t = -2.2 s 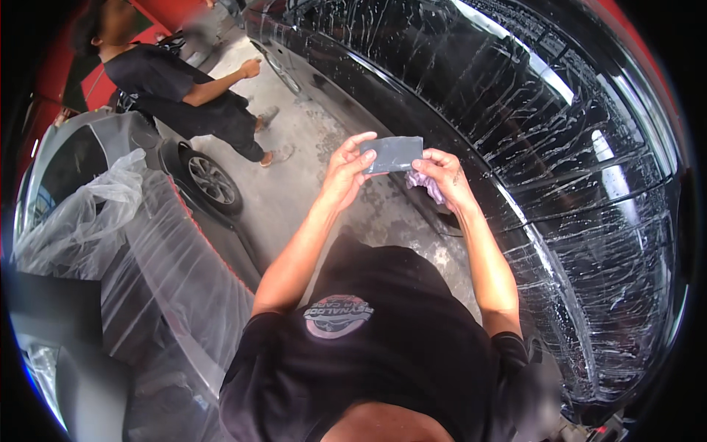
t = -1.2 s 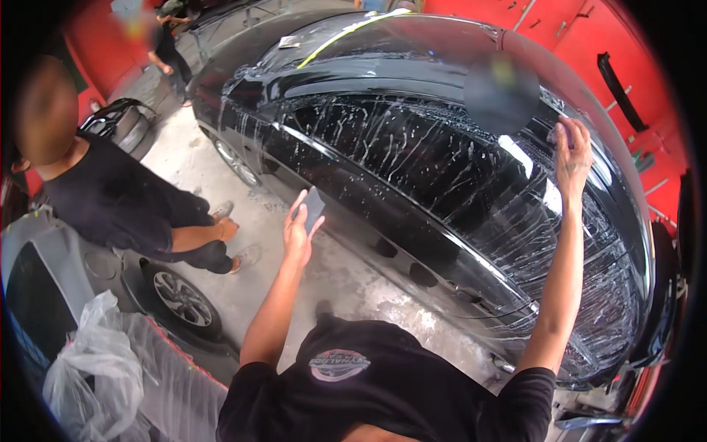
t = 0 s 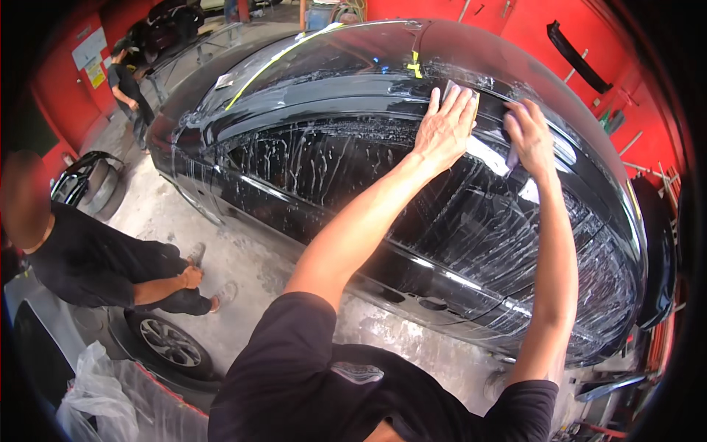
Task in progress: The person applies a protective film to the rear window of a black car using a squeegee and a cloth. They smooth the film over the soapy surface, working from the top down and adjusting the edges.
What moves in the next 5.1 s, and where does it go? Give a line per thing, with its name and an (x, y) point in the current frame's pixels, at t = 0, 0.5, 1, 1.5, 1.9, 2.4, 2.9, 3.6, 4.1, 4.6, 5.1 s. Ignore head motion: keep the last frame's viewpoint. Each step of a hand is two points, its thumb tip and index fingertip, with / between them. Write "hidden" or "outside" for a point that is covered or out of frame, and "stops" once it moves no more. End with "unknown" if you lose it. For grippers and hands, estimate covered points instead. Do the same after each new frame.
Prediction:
small grey rectangular squeegee pad: (461, 96) (438, 84) (434, 79) (459, 94) (448, 87) (413, 80) (407, 79) (491, 105) (513, 117) (500, 130) (528, 140)
light purple cloth: (515, 144) (552, 166) (552, 162) (552, 168) stops
left hand: (472, 124)/(473, 99) (459, 102)/(455, 91) (451, 101)/(451, 89) (470, 107)/(473, 95) (457, 106)/(458, 95) (431, 96)/(429, 82) (423, 95)/(423, 83) (492, 128)/(497, 115) (514, 143)/(520, 124) (503, 156)/(504, 137) (534, 155)/(534, 141)
right hand: (511, 119)/(511, 105) (559, 135)/(559, 125) (559, 136)/(560, 126) (561, 138)/(563, 128) (562, 137)/(564, 128) (561, 136)/(563, 126) (560, 135)/(561, 126) (563, 141)/(567, 132) (563, 138)/(566, 129) (561, 135)/(562, 126) (558, 142)/(559, 133)

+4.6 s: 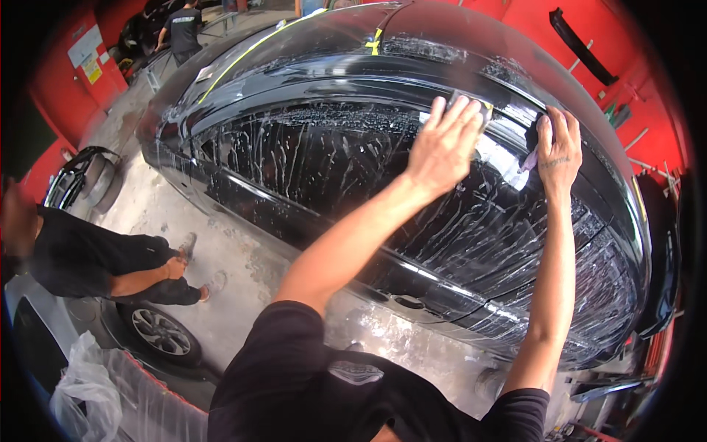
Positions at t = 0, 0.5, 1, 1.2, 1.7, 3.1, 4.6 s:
small grey rectangular squeegee pad: (472, 108) (505, 118) (561, 131) (471, 80) (563, 139) (462, 75) (497, 124)
light purple cloth: (535, 155) (537, 155) (573, 190) (582, 202) (588, 206) (598, 213) (607, 209)
left hand: (475, 139)/(477, 116) (512, 137)/(513, 120) (561, 165)/(569, 139) (479, 101)/(481, 82) (557, 160)/(567, 146) (472, 93)/(465, 72) (495, 146)/(502, 124)
right hand: (547, 114)/(550, 104) (545, 123)/(547, 112) (592, 162)/(596, 152) (601, 175)/(605, 166) (607, 183)/(608, 175) (614, 195)/(617, 187) (616, 198)/(619, 189)

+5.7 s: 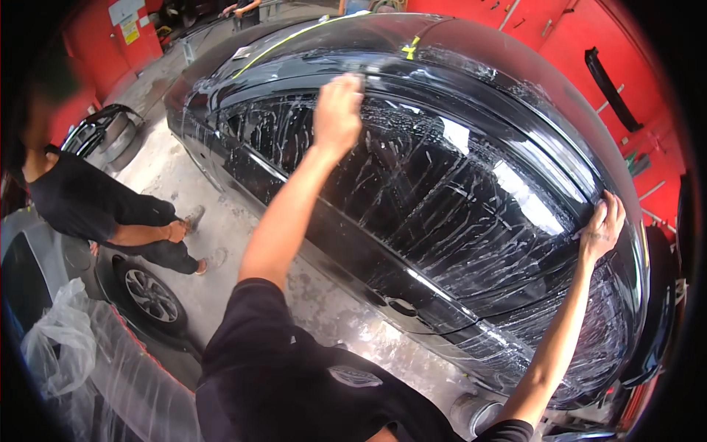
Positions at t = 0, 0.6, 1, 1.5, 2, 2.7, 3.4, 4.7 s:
small grey rectangular squeegee pad: (353, 82) (352, 83) (358, 83) (351, 83) (323, 84) (330, 64) (592, 188) (575, 162)
light purple cloth: (589, 224) hidden hidden hidden hidden hidden (590, 222) (612, 280)
left hand: (359, 94)/(360, 81) (359, 94)/(357, 82) (364, 95)/(363, 83) (358, 95)/(357, 81) (330, 92)/(330, 81) (358, 74)/(354, 60) (584, 204)/(596, 188) (571, 185)/(581, 168)
right hand: (605, 202)/(608, 192) (607, 203)/(610, 193) (610, 206)/(613, 196) (611, 210)/(615, 199) (609, 208)/(612, 197) (605, 206)/(609, 196) (607, 209)/(612, 200) (625, 274)/(631, 267)

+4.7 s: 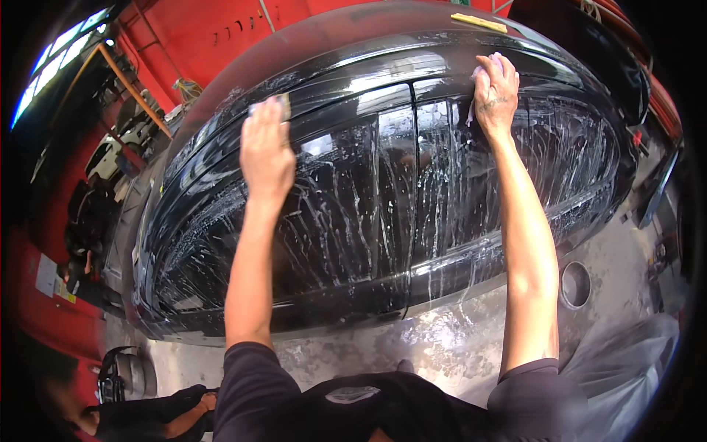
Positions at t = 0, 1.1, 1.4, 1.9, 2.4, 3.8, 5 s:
small grey rectangular squeegee pad: (275, 108) (158, 214) (196, 299) (275, 386) (256, 373) (217, 347) (146, 275)
light purple cloth: (477, 94) (186, 185) (195, 185) (426, 91) (185, 212) (213, 189) (186, 216)
left hand: (297, 122)/(290, 100) (155, 223)/(160, 204) (194, 313)/(194, 300) (270, 388)/(272, 385) (258, 370)/(252, 360) (207, 349)/(211, 341) (149, 276)/(149, 270)
right hand: (478, 71)/(477, 58) (183, 202)/(182, 194) (203, 205)/(187, 192) (408, 60)/(408, 43) (174, 210)/(163, 201) (189, 176)/(186, 163) (169, 206)/(164, 195)

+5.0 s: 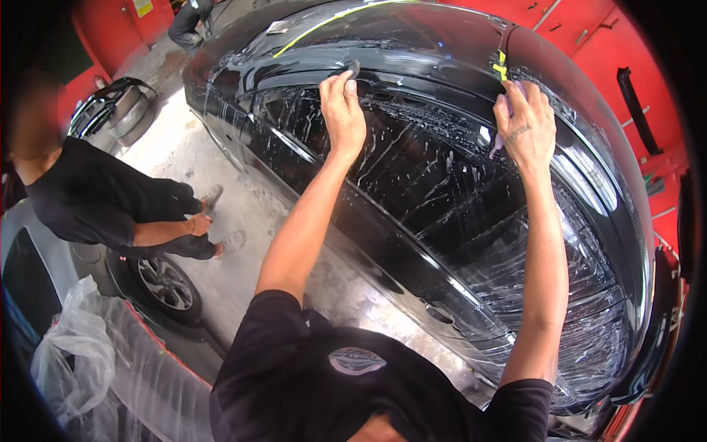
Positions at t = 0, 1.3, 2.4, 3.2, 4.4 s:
small grey rectangular squeegee pad: (350, 73) (351, 65) (408, 93) (351, 88) (283, 92)
light purple cloth: (503, 127) (514, 133) (515, 135) (512, 139) (524, 145)
left hand: (358, 81)/(357, 73) (353, 78)/(350, 72) (400, 92)/(403, 83) (348, 87)/(351, 80) (293, 93)/(294, 86)
right hand: (503, 98)/(508, 82) (513, 105)/(519, 89) (517, 102)/(520, 88) (520, 102)/(522, 86) (530, 106)/(534, 93)

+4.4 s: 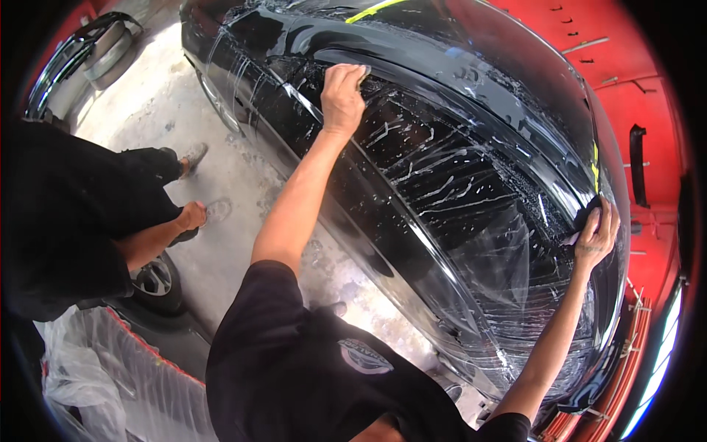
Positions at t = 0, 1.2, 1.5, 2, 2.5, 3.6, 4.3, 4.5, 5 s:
small grey rectangular squeegee pad: (357, 75) (350, 67) (352, 59) (327, 55) (352, 66) (372, 74) (393, 71) (489, 124) (552, 180)
left hand: (370, 81)/(375, 73) (367, 74)/(372, 66) (361, 70)/(373, 59) (337, 60)/(341, 51) (348, 73)/(353, 64) (380, 88)/(383, 72) (407, 86)/(411, 77) (478, 127)/(485, 120) (536, 181)/(549, 175)

